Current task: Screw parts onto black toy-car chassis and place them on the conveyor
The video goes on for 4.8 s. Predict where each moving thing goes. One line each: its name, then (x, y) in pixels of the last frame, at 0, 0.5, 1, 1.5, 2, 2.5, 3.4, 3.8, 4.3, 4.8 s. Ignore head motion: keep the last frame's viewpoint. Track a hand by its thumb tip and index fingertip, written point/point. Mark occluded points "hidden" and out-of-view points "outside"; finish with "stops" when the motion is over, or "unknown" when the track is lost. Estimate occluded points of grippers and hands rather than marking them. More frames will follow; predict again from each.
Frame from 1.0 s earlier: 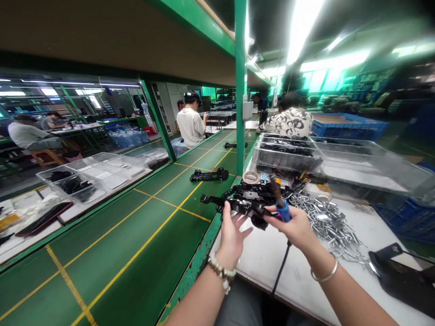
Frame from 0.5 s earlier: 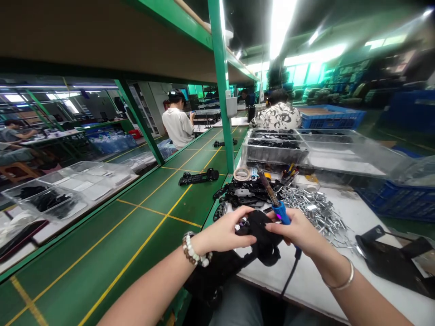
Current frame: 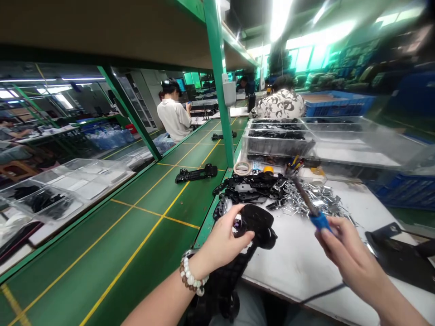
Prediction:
blue-handled soldering iron: (317, 218) (297, 250) (294, 250) (298, 248) (292, 247) (297, 252) (304, 247) (300, 246) hidden hidden
left hand: (253, 232)/(252, 207) (253, 229)/(253, 205) (252, 228)/(253, 205) (251, 223)/(246, 202) (249, 224)/(247, 204) (248, 223)/(245, 203) (248, 224)/(245, 204) (249, 225)/(245, 204) (244, 222)/(241, 201) (244, 224)/(241, 206)
right hand: (319, 231)/(313, 224) (308, 269)/(305, 258) (305, 270)/(301, 259) (308, 271)/(308, 257) (302, 269)/(302, 256) (306, 271)/(302, 256) (312, 267)/(312, 254) (309, 266)/(308, 251) unknown

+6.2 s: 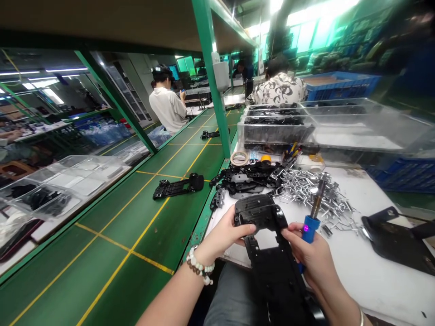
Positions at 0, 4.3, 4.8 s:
blue-handled soldering iron: (311, 225) (375, 239) (365, 235)
black toy-car chassis: (275, 263) (279, 228) (275, 222)
left hand: (256, 228)/(251, 209) (247, 220)/(239, 208) (247, 221)/(232, 200)
right hand: (283, 228)/(289, 229) (331, 241)/(345, 232) (334, 235)/(343, 231)

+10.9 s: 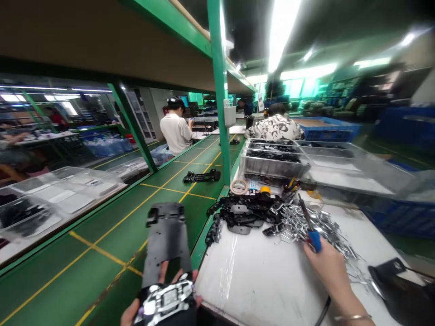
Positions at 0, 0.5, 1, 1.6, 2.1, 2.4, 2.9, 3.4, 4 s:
blue-handled soldering iron: (313, 237) (339, 271) (353, 311) outside (327, 295) (302, 290) (298, 290) (291, 296) (296, 293)
black toy-car chassis: (167, 264) (225, 268) (217, 268) (205, 268) (242, 256) (245, 261) (249, 261) (252, 257) (253, 256)
thin chrome trim part: hidden hidden (325, 291) (349, 321) (277, 274) (260, 276) (259, 273) (259, 269) (260, 267)
left hand: (151, 284)/(178, 257) (203, 276)/(227, 264) (195, 275)/(217, 256) (183, 275)/(204, 254) (223, 254)/(245, 250) (228, 257)/(248, 254) (231, 257)/(252, 260) (239, 255)/(263, 252) (241, 255)/(265, 255)
right hand: (303, 242)/(304, 242) (332, 279)/(336, 280) (334, 314)/(339, 317) outside (305, 312)/(296, 293) (278, 300)/(272, 288) (278, 301)/(271, 289) (275, 304)/(267, 293) (276, 300)/(270, 296)

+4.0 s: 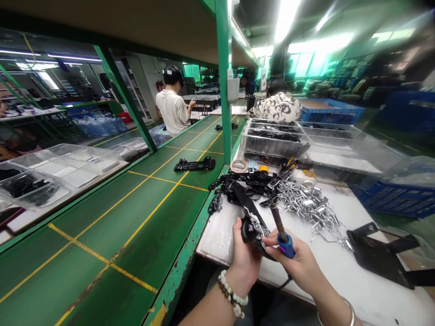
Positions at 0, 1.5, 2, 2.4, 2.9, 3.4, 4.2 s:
blue-handled soldering iron: (285, 243) (258, 197) (268, 191) (270, 185) (256, 201) (258, 209) (260, 211)
black toy-car chassis: (250, 218) (203, 197) (202, 200) (224, 198) (224, 199) (224, 200) (227, 202)
flat black plastic part: hidden (243, 199) (243, 203) (237, 196) (230, 201) (228, 203) (232, 206)
left hand: (240, 218)/(261, 217) (183, 201)/(200, 195) (182, 200)/(201, 194) (201, 195)/(220, 192) (207, 197)/(226, 196) (208, 199)/(228, 197) (212, 200)/(229, 197)
right hand: (268, 247)/(264, 246) (254, 202)/(256, 200) (265, 195)/(268, 196) (251, 193)/(252, 189) (242, 207)/(240, 203) (244, 216)/(239, 210) (245, 222)/(244, 212)

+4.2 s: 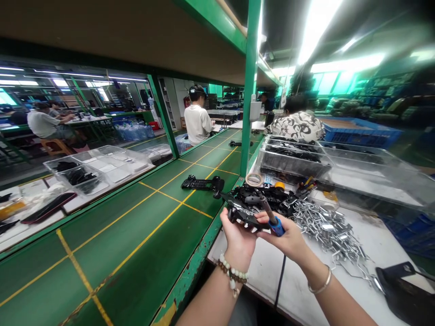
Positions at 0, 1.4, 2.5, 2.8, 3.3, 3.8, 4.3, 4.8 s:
blue-handled soldering iron: (275, 225) hidden (293, 256) (297, 261) (294, 261) (299, 263) (301, 262) (301, 258)
black toy-car chassis: (243, 212) (242, 253) stops
left hand: (229, 208)/(245, 207) (259, 236)/(259, 211) (256, 231)/(257, 208) stops

